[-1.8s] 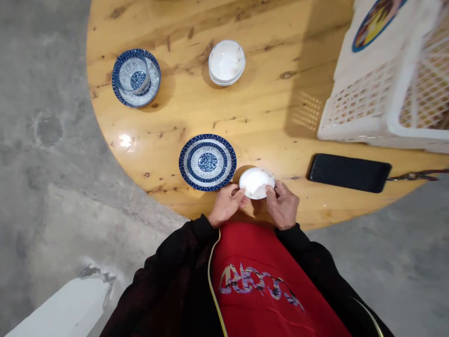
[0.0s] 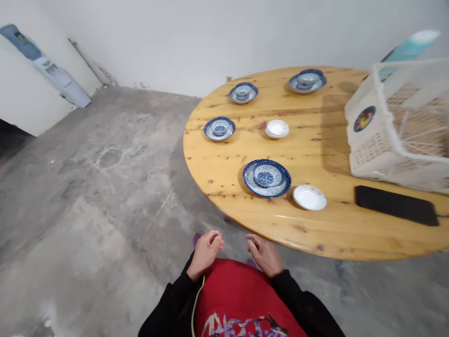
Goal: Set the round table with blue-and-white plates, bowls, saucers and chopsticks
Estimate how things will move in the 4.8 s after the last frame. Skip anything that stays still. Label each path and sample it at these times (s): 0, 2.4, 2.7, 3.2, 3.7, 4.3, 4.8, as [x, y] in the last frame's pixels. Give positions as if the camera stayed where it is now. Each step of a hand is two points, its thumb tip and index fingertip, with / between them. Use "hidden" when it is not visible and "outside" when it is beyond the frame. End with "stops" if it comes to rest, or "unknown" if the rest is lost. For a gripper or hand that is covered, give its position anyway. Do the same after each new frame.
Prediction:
white saucer with floral marks: [277, 127] [232, 150] [233, 151] [235, 151] [235, 150] [236, 147] [233, 147]
left hand: [221, 237]/[223, 238] [225, 146]/[223, 152] [226, 147]/[223, 152] [228, 148]/[224, 152] [229, 147]/[225, 152] [229, 146]/[226, 150] [207, 145]/[202, 151]
right hand: [248, 240]/[243, 239] [235, 152]/[231, 155] [236, 153]/[234, 157] [239, 153]/[240, 156] [240, 152]/[240, 157] [240, 151]/[242, 154] [227, 154]/[228, 160]

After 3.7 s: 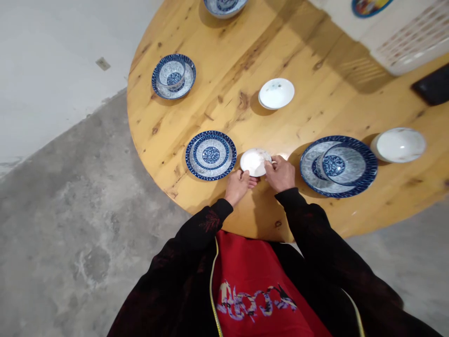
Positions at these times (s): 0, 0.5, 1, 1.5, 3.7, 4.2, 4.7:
white saucer with green motif: [276, 93] [276, 93] [276, 93] [276, 93] hidden hidden [255, 73]
left hand: [250, 169]/[251, 177] [250, 167]/[251, 174] [238, 200]/[234, 207] [187, 205]/[190, 207] [161, 133]/[161, 137] stops
right hand: [266, 161]/[266, 163] [266, 160]/[265, 159] [270, 184]/[266, 182] [215, 198]/[215, 194] unknown

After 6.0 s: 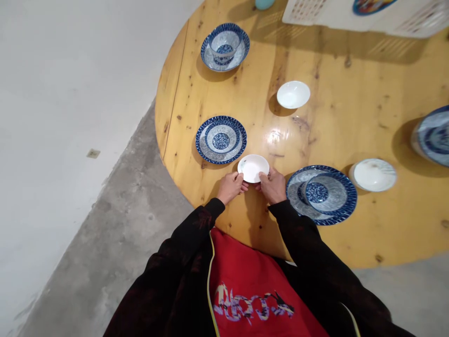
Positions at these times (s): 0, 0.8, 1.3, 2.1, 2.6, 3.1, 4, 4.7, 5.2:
left hand: [243, 174]/[244, 183] [238, 178]/[239, 188] [230, 209]/[229, 214] [229, 210]/[229, 214] [226, 212]/[225, 216] [191, 208]/[192, 211] [139, 171]/[145, 176] [148, 118]/[150, 126] [168, 94]/[169, 102]

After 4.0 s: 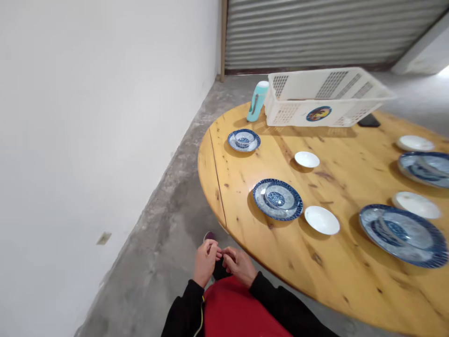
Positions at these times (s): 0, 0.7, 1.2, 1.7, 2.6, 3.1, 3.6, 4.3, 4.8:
small white saucer: [307, 159] [307, 159] [307, 159] [287, 159] [252, 160] [254, 159] stops
left hand: [218, 242]/[219, 248] [213, 187]/[212, 193] [224, 167]/[223, 172] [228, 158]/[227, 162] [246, 158]/[241, 162] [248, 158]/[244, 161] [247, 158]/[244, 161] [249, 158]/[244, 161] [241, 156]/[236, 160]
right hand: [223, 255]/[221, 259] [227, 184]/[224, 187] unknown

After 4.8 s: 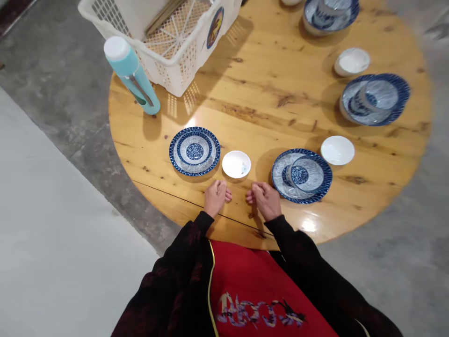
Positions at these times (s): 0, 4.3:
white saucer with floral marks: [352, 62] [402, 24]
left hand: [227, 180]/[227, 189] [374, 50]/[367, 55]

